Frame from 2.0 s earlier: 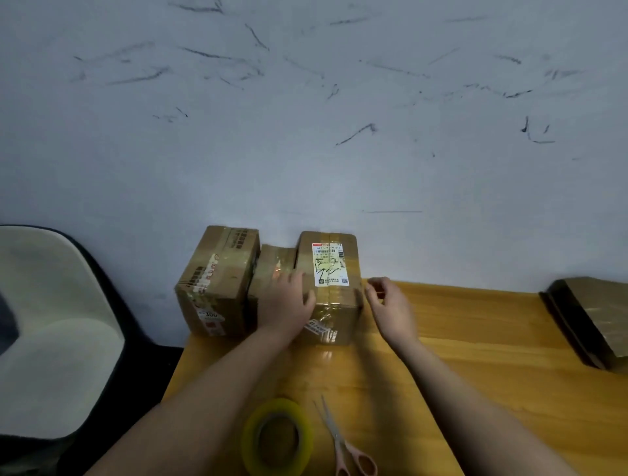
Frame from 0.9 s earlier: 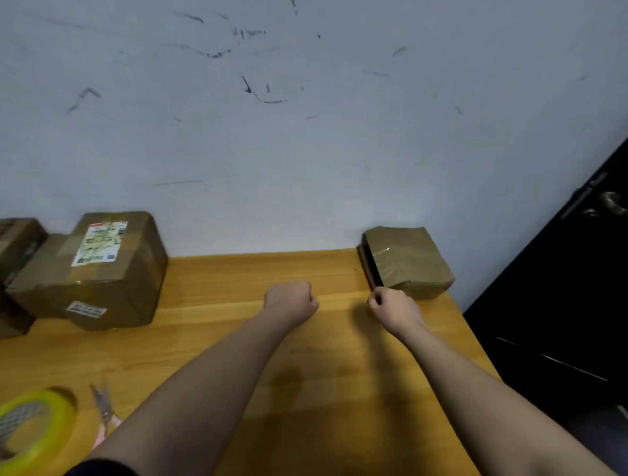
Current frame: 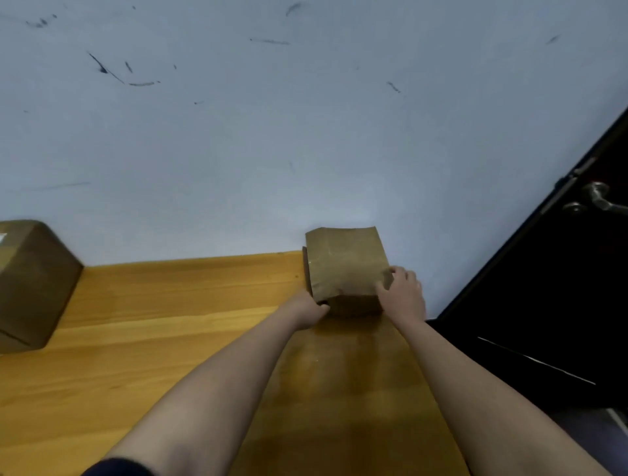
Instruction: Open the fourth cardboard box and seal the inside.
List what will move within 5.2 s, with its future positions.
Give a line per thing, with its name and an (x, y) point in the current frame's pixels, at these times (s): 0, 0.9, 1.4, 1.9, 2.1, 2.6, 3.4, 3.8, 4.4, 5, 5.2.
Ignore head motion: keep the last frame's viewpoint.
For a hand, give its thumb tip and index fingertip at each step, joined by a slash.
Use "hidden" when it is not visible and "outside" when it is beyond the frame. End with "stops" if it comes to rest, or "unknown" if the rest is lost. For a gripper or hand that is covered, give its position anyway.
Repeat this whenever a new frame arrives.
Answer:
open brown cardboard box: (346, 272) (333, 281) (264, 277) (175, 318) (151, 324) (110, 348) (121, 378) (123, 375) (118, 370) (106, 371) (120, 363)
left hand: (328, 302)/(319, 299) (344, 275)/(333, 297) (258, 287)/(243, 300) (52, 373)/(52, 390) outside outside outside outside outside outside outside
right hand: (378, 278)/(390, 269) (375, 273)/(372, 281) (301, 279)/(311, 284) (143, 345)/(167, 348) (104, 357)/(135, 355) (55, 372)/(88, 368) (42, 426)/(40, 439) (67, 424)/(85, 416) outside/(38, 379) outside outside

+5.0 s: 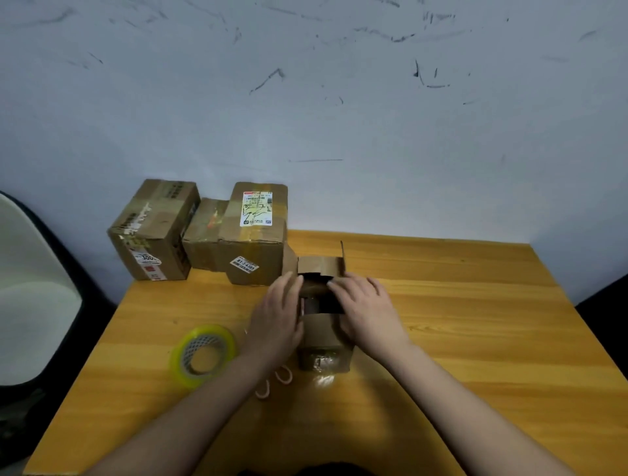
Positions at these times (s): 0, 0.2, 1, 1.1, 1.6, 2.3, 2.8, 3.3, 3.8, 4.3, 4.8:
open brown cardboard box: (322, 312) (323, 310) (337, 303) (345, 302) (349, 301) (331, 308) (341, 309) (341, 310) (343, 305) (346, 303) (354, 298)
left hand: (303, 314)/(299, 270) (322, 327)/(321, 298) (335, 302)/(334, 305) (322, 286)/(322, 275) (314, 301)/(306, 306) (309, 309)/(322, 297) (328, 325)/(328, 318) (332, 320)/(333, 314) (339, 314)/(340, 306) (316, 293)/(319, 286) (210, 388)/(212, 356)
right hand: (340, 314)/(330, 280) (330, 323)/(327, 299) (379, 322)/(376, 323) (391, 312)/(387, 316) (401, 300)/(399, 284) (313, 331)/(326, 333) (351, 330)/(359, 326) (348, 327)/(354, 325) (341, 319)/(349, 322) (334, 304)/(340, 296) (222, 337)/(227, 338)

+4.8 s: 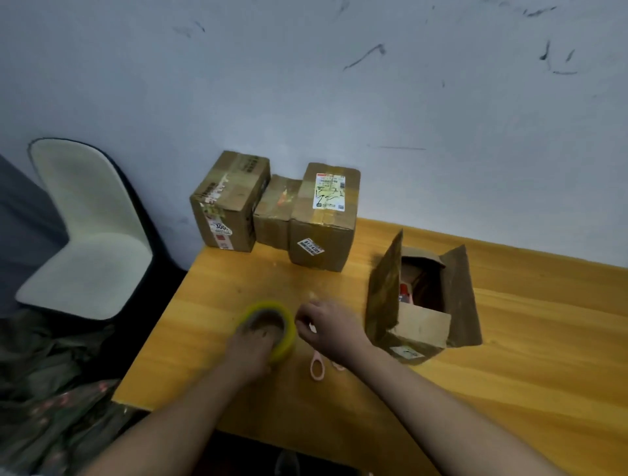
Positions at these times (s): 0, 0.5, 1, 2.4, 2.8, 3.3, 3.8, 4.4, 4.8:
yellow packing tape roll: (266, 331) (295, 316) (331, 305) (361, 295) (367, 288) (379, 291) (391, 292) (386, 291) (374, 288)
left hand: (270, 361)/(274, 331) (296, 325)/(295, 309) (321, 304)/(318, 283) (349, 268)/(342, 261) (338, 269)/(345, 256) (348, 267)/(345, 249) (354, 264)/(350, 246) (352, 262)/(348, 245) (346, 264)/(342, 252)
right hand: (294, 317)/(297, 318) (302, 311)/(319, 276) (332, 295)/(335, 274) (347, 280)/(350, 266) (351, 277)/(361, 241) (356, 274)/(360, 266) (362, 272)/(372, 251) (359, 272)/(370, 247) (360, 259)/(363, 259)

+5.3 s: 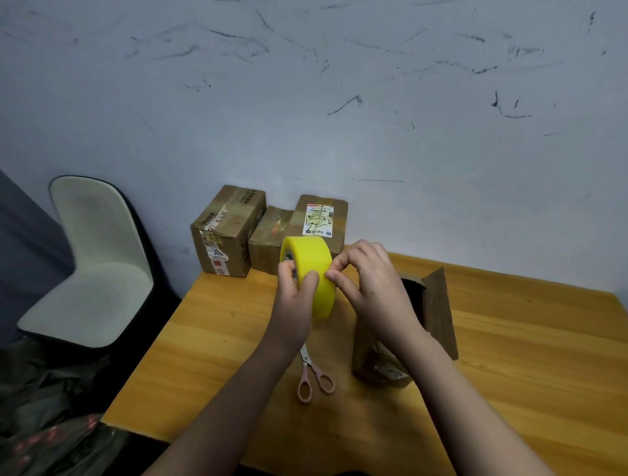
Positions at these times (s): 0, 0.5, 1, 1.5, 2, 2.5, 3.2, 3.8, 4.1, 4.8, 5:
yellow packing tape roll: (307, 276) (307, 273) (307, 272) (306, 277) (316, 287) (306, 294) (310, 304) (305, 311) (287, 328) (269, 359) (269, 363)
left hand: (310, 267)/(308, 265) (307, 263)/(306, 257) (333, 277)/(311, 262) (332, 279)/(307, 261) (341, 296)/(312, 269) (333, 296)/(312, 279) (322, 281)/(318, 292) (318, 296)/(306, 297) (296, 297)/(292, 307) (275, 335)/(278, 340) (275, 347)/(277, 347)
right hand: (325, 270)/(332, 271) (331, 274)/(330, 258) (333, 263)/(338, 264) (328, 270)/(335, 254) (336, 258)/(337, 255) (330, 269)/(323, 266) (321, 264)/(326, 261) (329, 251)/(335, 254) (307, 251)/(314, 253) (273, 292)/(278, 291) (270, 302)/(276, 301)

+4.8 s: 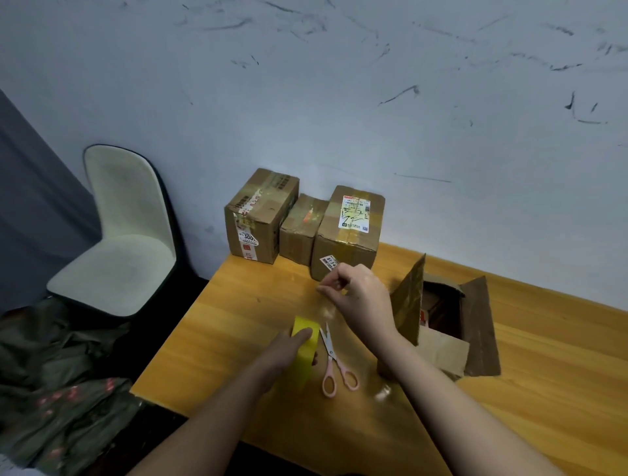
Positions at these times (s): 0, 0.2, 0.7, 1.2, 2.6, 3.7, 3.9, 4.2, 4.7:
yellow packing tape roll: (300, 351) (299, 356) (295, 352) (299, 353) (282, 350) stops
pink-handled scissors: (333, 358) (333, 358) (333, 358) (333, 358) (341, 356) (320, 344) stops
strip of clear tape: hidden hidden hidden hidden (293, 320) (286, 322) (285, 321) (257, 289) (259, 301)
left hand: (309, 328)/(310, 333) (307, 340)/(308, 339) (305, 318)/(308, 307) (310, 309)/(315, 311) (289, 303)/(293, 313) (288, 300)/(292, 311) (284, 297)/(293, 306) (264, 304)/(266, 275) (280, 344)/(265, 294)
right hand: (316, 287)/(322, 286) (311, 296)/(318, 295) (301, 308)/(307, 303) (314, 299)/(319, 283) (331, 386)/(359, 375) (325, 358)/(346, 345) (326, 355)/(345, 344) (324, 355)/(344, 345) (322, 351)/(340, 337)

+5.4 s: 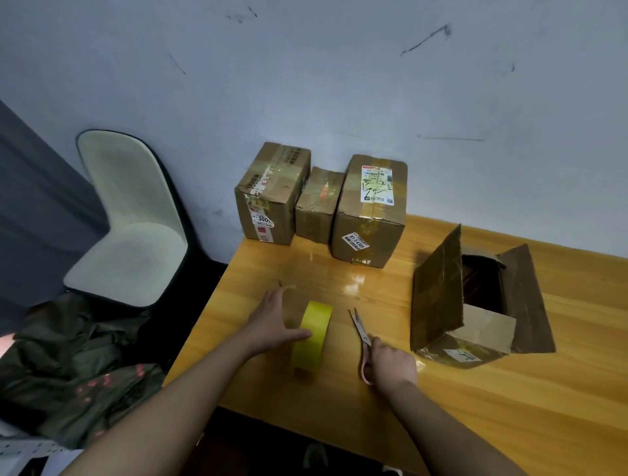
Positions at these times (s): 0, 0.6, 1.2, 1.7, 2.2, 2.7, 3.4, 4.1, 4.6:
yellow packing tape roll: (312, 336) (317, 338) (307, 350) (346, 365) stops
strip of clear tape: (286, 290) (290, 291) (277, 289) (360, 288) (484, 339) (516, 335) (528, 325) (523, 291) (538, 271)
left hand: (312, 331)/(291, 281) (321, 333)/(300, 285) (304, 310)/(282, 277) (346, 289)/(361, 298) (474, 289)/(484, 327) (528, 324)/(520, 330) (528, 321)/(537, 318) (521, 289)/(508, 242) (527, 290)/(528, 241)
right hand: (373, 349)/(374, 332) (317, 325)/(323, 326) (334, 349)/(327, 351) (395, 335)/(384, 329) (492, 296)/(490, 303) (548, 303)/(534, 306) (558, 299)/(549, 301) (526, 292)/(554, 261) (542, 290)/(578, 260)

